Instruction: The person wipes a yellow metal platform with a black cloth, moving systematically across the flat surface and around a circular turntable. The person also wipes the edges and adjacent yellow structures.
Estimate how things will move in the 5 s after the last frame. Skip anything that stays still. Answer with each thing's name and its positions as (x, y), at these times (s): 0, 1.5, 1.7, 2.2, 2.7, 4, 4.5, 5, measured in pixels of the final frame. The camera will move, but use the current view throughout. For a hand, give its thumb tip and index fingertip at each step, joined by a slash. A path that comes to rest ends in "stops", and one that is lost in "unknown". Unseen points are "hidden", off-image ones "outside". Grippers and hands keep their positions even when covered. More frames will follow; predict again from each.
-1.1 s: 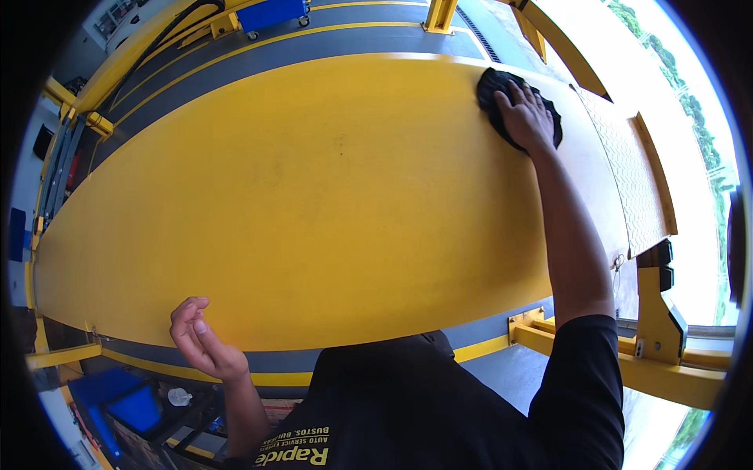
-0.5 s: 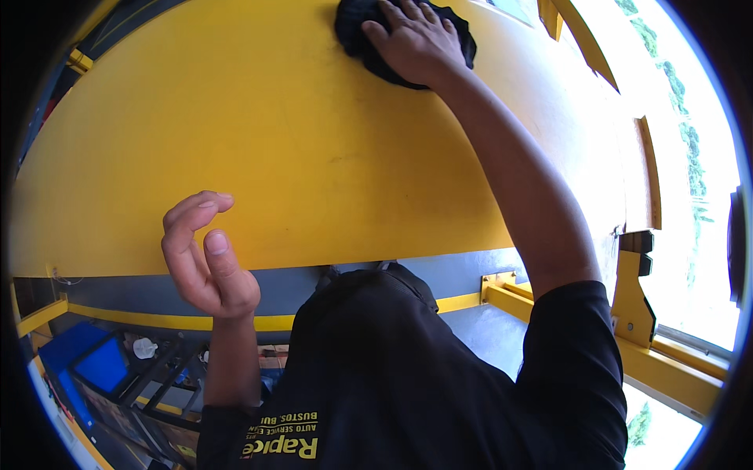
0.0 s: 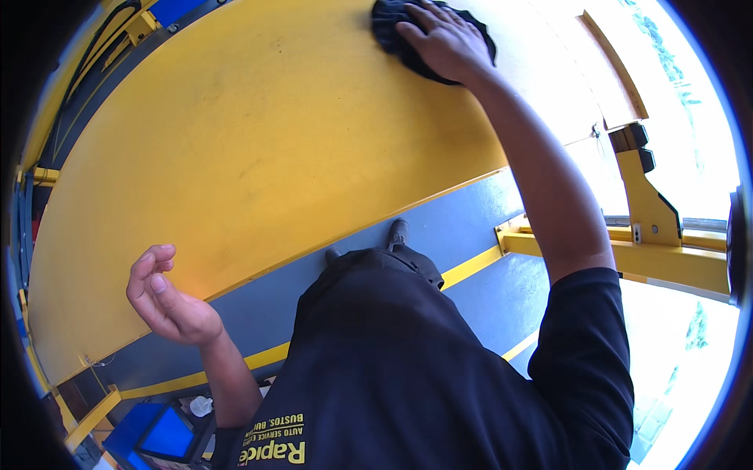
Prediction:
black cloth: (433, 40) (504, 140) (515, 145) (393, 161) (338, 132) (262, 173) (240, 215) (245, 140)
left hand: (154, 274)/(148, 246) (532, 162)/(520, 118) (547, 143)/(517, 102) (411, 139)/(375, 98) (356, 104)/(309, 78) (267, 140)/(231, 105) (256, 221)/(253, 193) (251, 139)/(261, 121)
right hand: (417, 30)/(425, 5) (478, 150)/(485, 109) (497, 161)/(496, 124) (570, 148)/(560, 132) (539, 158)/(532, 139) (346, 178)/(326, 158) (280, 217)/(271, 206) (274, 138)/(273, 138)

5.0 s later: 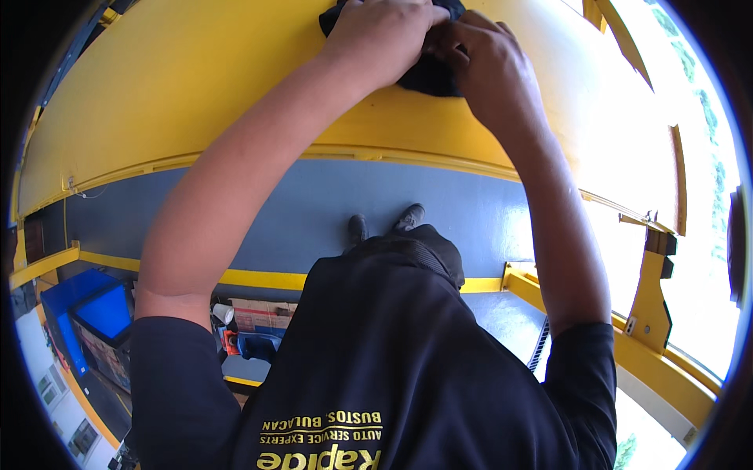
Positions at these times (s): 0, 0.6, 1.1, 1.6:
black cloth: (409, 40) (407, 36) (387, 57) (345, 48)
left hand: (412, 43)/(429, 37) (413, 35)/(423, 26) (408, 63)/(411, 52) (356, 54)/(357, 51)
right hand: (443, 54)/(442, 53) (438, 46)/(433, 39) (430, 73)/(427, 70) (377, 68)/(376, 62)

